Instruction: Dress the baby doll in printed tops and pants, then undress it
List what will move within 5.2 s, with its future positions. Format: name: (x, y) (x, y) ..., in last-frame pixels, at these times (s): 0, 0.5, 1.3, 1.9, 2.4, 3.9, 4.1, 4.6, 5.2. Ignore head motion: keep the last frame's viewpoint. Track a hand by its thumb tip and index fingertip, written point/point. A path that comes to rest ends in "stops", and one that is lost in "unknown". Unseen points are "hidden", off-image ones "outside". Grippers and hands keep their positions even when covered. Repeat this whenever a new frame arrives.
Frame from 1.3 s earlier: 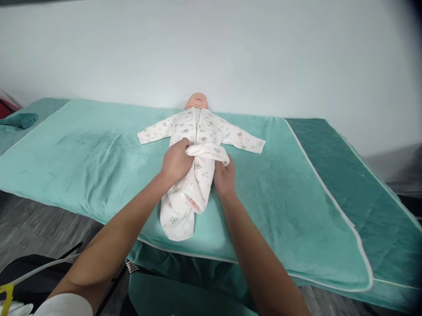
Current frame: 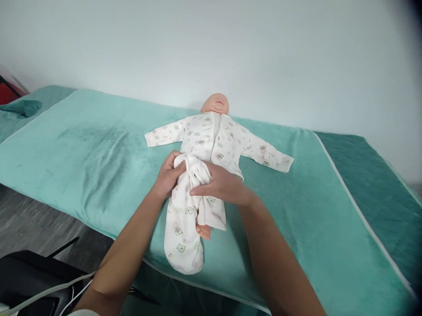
white printed baby pants: (191, 204) (197, 195) (198, 192) (199, 193) (200, 227) (188, 213) (187, 205) (189, 202) (188, 192)
left hand: (190, 162)/(184, 165) (196, 178)/(195, 173) (193, 176)/(192, 177) (192, 174)/(194, 175) (186, 225)/(189, 227) (174, 173)/(168, 181) (177, 167)/(172, 173) (171, 171)/(165, 173) (172, 166)/(167, 175)
right hand: (189, 190)/(187, 174) (195, 167)/(194, 166) (203, 170)/(203, 164) (195, 175)/(192, 170) (203, 196)/(194, 195) (190, 196)/(199, 194) (190, 198)/(198, 197) (192, 185)/(193, 189) (195, 179)/(191, 181)

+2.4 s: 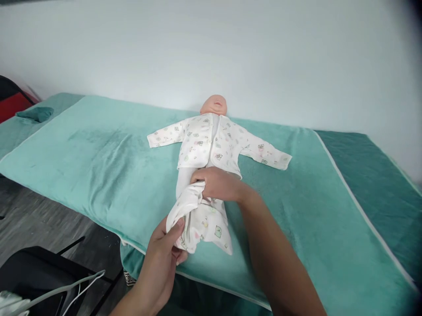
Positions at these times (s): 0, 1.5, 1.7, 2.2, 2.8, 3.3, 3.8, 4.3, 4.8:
white printed baby pants: (198, 219) (188, 207) (187, 200) (188, 197) (188, 187) (193, 187) (198, 188) stops
left hand: (184, 216)/(188, 220) (175, 171)/(169, 178) (177, 165)/(173, 171) (172, 169)/(166, 171) (173, 164)/(169, 173) (179, 150)/(182, 151) (194, 166)/(198, 156) (171, 137)/(171, 145) (180, 157)/(179, 155)
right hand: (202, 192)/(194, 191) (189, 192)/(198, 191) (189, 194)/(197, 193) (192, 182)/(193, 186) (195, 176)/(191, 178) (197, 173)/(201, 173) (212, 160)/(217, 163) (228, 152)/(231, 153) (237, 170)/(237, 171)

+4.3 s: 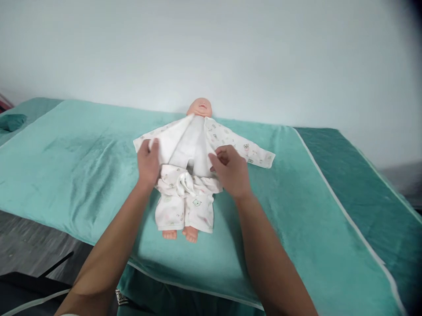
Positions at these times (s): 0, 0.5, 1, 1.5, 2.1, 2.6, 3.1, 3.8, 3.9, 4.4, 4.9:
white printed baby pants: (186, 195) (186, 195) (183, 198) (181, 192) (181, 200) (180, 201) (179, 201) (179, 197) (179, 197) (183, 195) (183, 193)
left hand: (156, 143)/(157, 152) (167, 163)/(166, 161) (169, 188)/(169, 187) (164, 165)/(168, 165) (173, 169)/(175, 172) (174, 185)/(175, 182) (171, 185)/(168, 183) (172, 171)/(169, 172) (171, 171)/(169, 171) (174, 171)/(170, 174) (170, 175)/(164, 177)
right hand: (214, 156)/(217, 156) (224, 173)/(224, 174) (207, 186)/(212, 190) (203, 175)/(203, 181) (185, 196)/(190, 190) (188, 197)/(186, 191) (189, 193)/(185, 189) (189, 186)/(187, 181) (188, 187)/(186, 179) (220, 182)/(223, 175) (219, 165)/(221, 163)

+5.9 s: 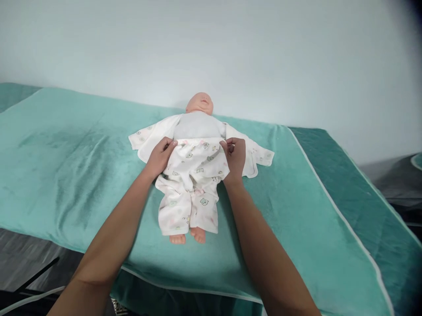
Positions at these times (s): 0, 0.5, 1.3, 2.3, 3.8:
left hand: (176, 141)/(171, 150) (172, 169)/(179, 156) (185, 151)/(176, 150) (173, 145)/(169, 149) (179, 119)/(176, 124)
right hand: (222, 141)/(225, 146) (214, 171)/(213, 162) (216, 146)/(213, 149) (219, 151)/(221, 147) (212, 123)/(216, 129)

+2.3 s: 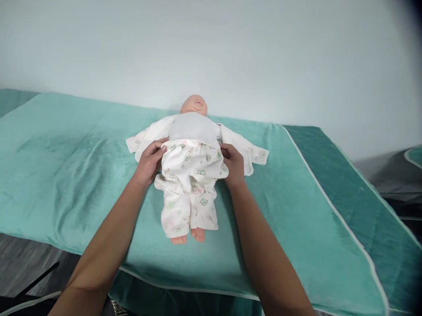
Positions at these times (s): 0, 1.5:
left hand: (168, 147)/(165, 151) (175, 121)/(172, 126)
right hand: (214, 151)/(216, 147) (206, 124)/(211, 130)

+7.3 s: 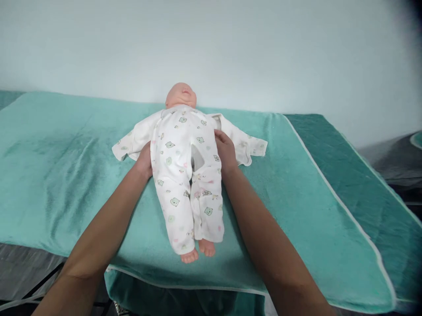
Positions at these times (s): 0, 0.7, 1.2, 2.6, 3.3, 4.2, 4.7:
white printed baby pants: (187, 174) (181, 169) (183, 169) (179, 177) (181, 177) (182, 185) (182, 185)
white printed baby top: (187, 135) (182, 147) stops
baby doll: (185, 152) (181, 149) (183, 151) (181, 160) stops
left hand: (166, 139)/(172, 143) (171, 165)/(168, 154) (165, 166)/(166, 164) (160, 253)/(165, 247) (182, 265)/(185, 250) (144, 194)/(152, 185) (144, 185)/(148, 184)
right hand: (208, 136)/(207, 133) (187, 169)/(185, 163) unknown

